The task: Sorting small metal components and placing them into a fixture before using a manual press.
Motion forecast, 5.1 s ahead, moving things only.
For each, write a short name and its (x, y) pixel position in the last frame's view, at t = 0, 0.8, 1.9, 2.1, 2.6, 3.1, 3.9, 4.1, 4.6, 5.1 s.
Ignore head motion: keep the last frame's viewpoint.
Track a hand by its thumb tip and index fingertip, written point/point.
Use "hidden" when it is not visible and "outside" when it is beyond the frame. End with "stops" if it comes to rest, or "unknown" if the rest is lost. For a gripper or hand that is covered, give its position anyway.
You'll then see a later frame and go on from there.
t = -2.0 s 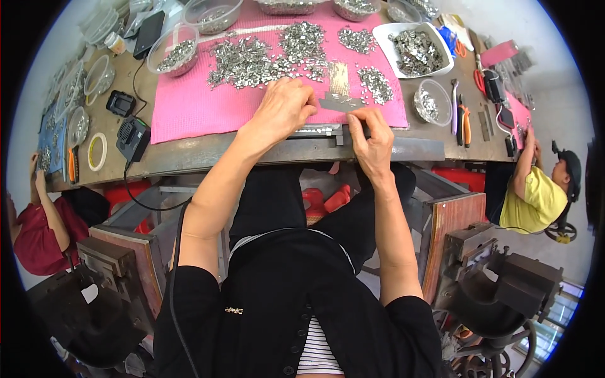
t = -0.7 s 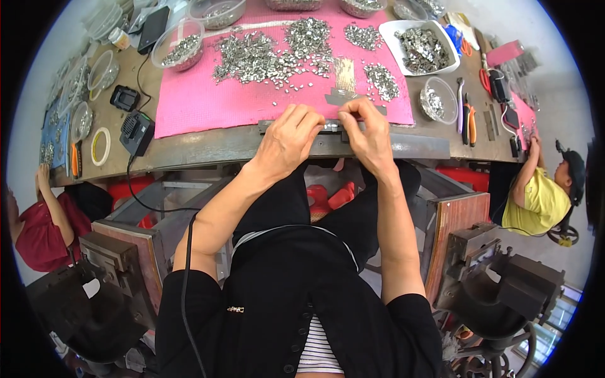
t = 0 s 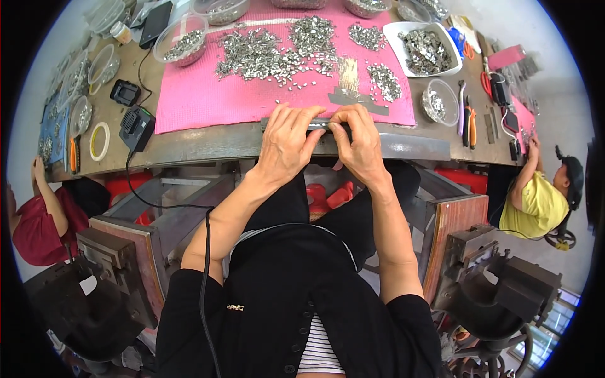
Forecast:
thin metal pin: hidden hidden (357, 95) (355, 95) (328, 119) (324, 122) hidden hidden hidden hidden
left hand: (318, 131)/(320, 109) (319, 132)/(321, 112) (319, 131)/(321, 111) (320, 131)/(321, 110) (319, 130)/(321, 108) (316, 131)/(322, 109) (316, 126)/(318, 104) (317, 124)/(319, 104) (248, 76)/(236, 53) (246, 55)/(246, 48)
right hand: (332, 125)/(337, 121) (336, 125)/(340, 121) (360, 99)/(363, 96) (355, 100)/(359, 99) (332, 122)/(335, 118) (328, 126)/(329, 119) (342, 109)/(339, 105) (343, 106)/(340, 103) (342, 90)/(341, 88) (263, 47)/(264, 43)

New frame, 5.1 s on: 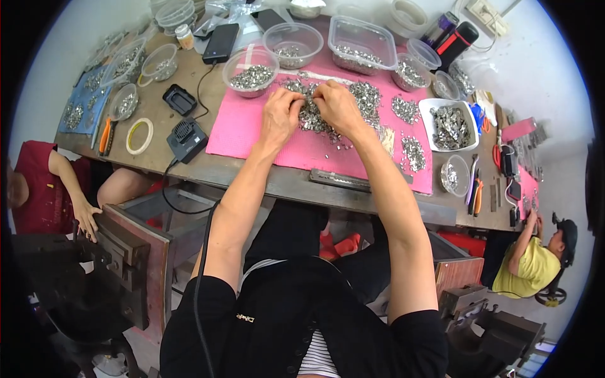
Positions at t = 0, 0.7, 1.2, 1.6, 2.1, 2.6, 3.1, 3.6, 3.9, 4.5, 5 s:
small bunch of silver metal links: (311, 96) (357, 147) (348, 155) stops
left hand: (301, 102)/(302, 96) (345, 147)/(349, 144) (334, 148)/(336, 143) (340, 157)/(336, 153) (335, 155)/(334, 150) (331, 173)/(330, 169) (332, 178)/(332, 173) (330, 181)/(332, 175) (333, 157)/(334, 152) (339, 148)/(337, 146) (340, 151)/(337, 147)
right hand: (316, 99)/(317, 96) (363, 147)/(363, 143) (363, 157)/(363, 154) (359, 168)/(362, 163) (345, 178)/(348, 175) (342, 180)/(345, 175) (351, 161)/(354, 155) (352, 176)/(354, 172) (346, 179)/(349, 176) (344, 179)/(348, 175) (356, 153)/(358, 148)

